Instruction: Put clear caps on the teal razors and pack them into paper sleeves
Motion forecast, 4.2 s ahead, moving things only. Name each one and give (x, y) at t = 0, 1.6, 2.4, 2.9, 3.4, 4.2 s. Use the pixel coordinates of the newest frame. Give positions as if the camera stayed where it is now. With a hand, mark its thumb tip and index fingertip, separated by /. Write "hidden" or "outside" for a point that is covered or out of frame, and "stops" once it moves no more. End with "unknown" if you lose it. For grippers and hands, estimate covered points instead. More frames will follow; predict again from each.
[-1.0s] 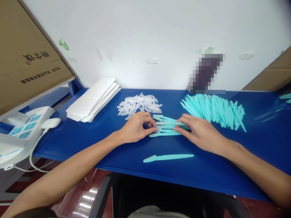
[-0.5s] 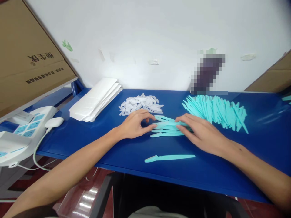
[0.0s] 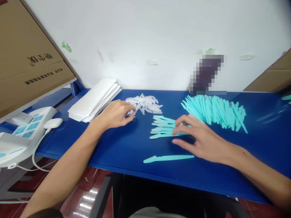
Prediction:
bunch of teal razors: (167, 127) (167, 127) (167, 127) (167, 130) (168, 135) (186, 126)
white paper sleeve: (92, 98) (92, 98) (92, 98) (97, 97) (81, 69) (121, 135)
teal razor: (169, 158) (167, 119) hidden hidden hidden hidden
clear razor cap: (134, 113) (152, 117) hidden hidden hidden hidden
left hand: (134, 114)/(134, 113) (149, 117)/(150, 118) (120, 93)/(120, 91) (106, 98)/(95, 90) (91, 74)/(80, 61) (130, 125)/(129, 108)
right hand: (174, 140)/(174, 138) (180, 127)/(178, 126) (177, 127)/(177, 120) (171, 135)/(170, 126) (174, 130)/(169, 127) (172, 127)/(178, 124)

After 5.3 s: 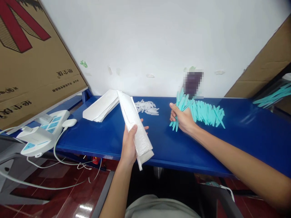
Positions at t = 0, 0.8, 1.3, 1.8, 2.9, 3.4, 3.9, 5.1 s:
bunch of teal razors: (180, 109) (165, 113) (167, 111) (165, 111) hidden hidden hidden hidden
white paper sleeve: (135, 127) (172, 66) (179, 79) (115, 105) (175, 101) (223, 105) (246, 106) (227, 105)
left hand: (137, 123)/(136, 117) (176, 90)/(159, 65) (184, 93)/(170, 73) (119, 102)/(129, 98) (152, 111)/(167, 100) (179, 131)/(187, 137) (133, 103)/(131, 107) (147, 111)/(146, 116)
right hand: (170, 102)/(175, 109) (154, 113)/(161, 118) (153, 112)/(158, 120) (155, 115)/(166, 121) unknown

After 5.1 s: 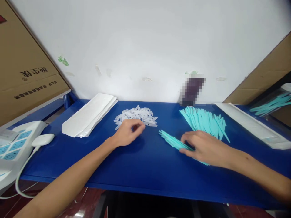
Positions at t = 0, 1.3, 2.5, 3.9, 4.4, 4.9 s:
bunch of teal razors: (177, 144) (161, 143) (160, 147) (160, 150) stops
left hand: (144, 125)/(143, 130) (149, 141)/(155, 138) (150, 146)/(158, 132) (147, 135)/(155, 129) (146, 134)/(153, 130) (150, 147)/(154, 140)
right hand: (179, 147)/(185, 147) (168, 146)/(159, 135) (166, 160)/(162, 157) (165, 152)/(158, 146) (165, 148)/(159, 136) (165, 146)/(160, 132)

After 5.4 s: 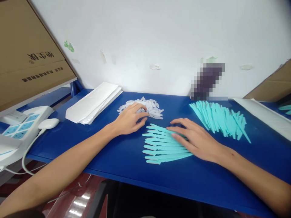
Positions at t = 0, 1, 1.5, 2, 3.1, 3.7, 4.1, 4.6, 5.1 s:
teal razor: (165, 129) (172, 118) (168, 122) (167, 121) (166, 127) stops
teal razor: hidden (169, 130) (169, 130) (169, 130) (169, 131) (168, 118) (168, 119) (167, 119) (167, 124)
clear razor cap: hidden (149, 119) (150, 120) (155, 120) (153, 126) stops
clear razor cap: hidden hidden hidden hidden (133, 120) (148, 112) (148, 114) (151, 115) (155, 122)
left hand: (145, 118)/(150, 116) (146, 119)/(148, 120) (148, 119)/(148, 121) (154, 120)/(155, 120) (133, 123)/(130, 122) (147, 112)/(146, 109) (149, 111)/(144, 115) (150, 112)/(145, 115) (155, 120)/(150, 123)
right hand: (174, 136)/(167, 130) (184, 120)/(185, 123) (179, 123)/(178, 126) (177, 124)/(174, 125) (178, 132)/(182, 135) (182, 124)/(181, 126) (184, 123)/(182, 124) (183, 124)/(182, 125) (179, 127)/(178, 128)

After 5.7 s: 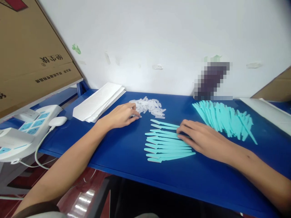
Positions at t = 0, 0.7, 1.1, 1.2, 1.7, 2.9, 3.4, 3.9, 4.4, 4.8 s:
teal razor: (168, 133) (168, 132) (174, 116) (173, 115) (170, 120) (168, 132) stops
teal razor: (165, 136) (165, 136) (165, 136) (165, 136) (165, 136) (164, 137) (171, 120) (171, 118) (171, 118) (169, 124)
clear razor cap: (138, 115) (150, 116) (152, 116) (152, 115) (153, 116) (153, 132) stops
clear razor cap: hidden hidden hidden hidden hidden hidden (137, 109) (150, 111) (153, 113) (154, 120)
left hand: (138, 118)/(141, 117) (146, 119)/(150, 118) (152, 120)/(149, 117) (152, 120)/(150, 116) (153, 121)/(151, 117) (134, 117)/(130, 116) (139, 111)/(140, 111) (151, 111)/(149, 111) (153, 115)/(151, 110) (157, 123)/(157, 121)
right hand: (180, 136)/(180, 137) (180, 133)/(184, 138) (185, 127)/(189, 133) (185, 125)/(188, 130) (184, 123)/(187, 129) (178, 138)/(178, 139) (184, 128)/(185, 133) (183, 126)/(185, 129) (185, 122)/(185, 127) (182, 126)/(181, 130)

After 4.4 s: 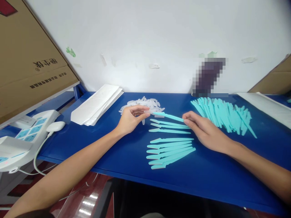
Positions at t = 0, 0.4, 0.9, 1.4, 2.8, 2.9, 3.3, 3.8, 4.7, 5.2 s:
teal razor: (170, 116) (168, 123) (167, 123) (167, 123) hidden hidden hidden hidden hidden hidden
teal razor: (171, 140) (171, 140) (171, 140) (172, 130) (174, 116) (171, 117) (170, 123) (170, 123) hidden hidden
teal razor: (169, 144) (169, 144) (169, 144) (169, 144) (169, 144) (169, 144) (169, 144) (169, 144) (170, 119) (168, 121)
clear razor cap: (152, 113) (154, 120) (154, 120) (154, 120) hidden hidden hidden hidden hidden hidden
clear razor cap: hidden hidden hidden (145, 108) (152, 113) (154, 115) (155, 120) (155, 120) hidden hidden
clear razor cap: hidden hidden hidden hidden hidden hidden hidden (141, 113) (149, 113) (152, 117)
left hand: (152, 115)/(149, 110) (156, 122)/(156, 121) (139, 119)/(145, 118) (145, 113)/(147, 108) (152, 112)/(149, 115) (154, 114)/(151, 117) (152, 118)/(151, 119) (142, 116)/(143, 114) (150, 111)/(147, 107) (153, 114)/(147, 116)
right hand: (185, 120)/(185, 124) (181, 124)/(181, 128) (181, 131)/(186, 131) (179, 137)/(184, 139) (187, 117)/(187, 122) (185, 118)/(185, 123) (181, 127)/(181, 119) (180, 143)/(185, 145) (186, 123)/(185, 123) (184, 125)/(184, 126)

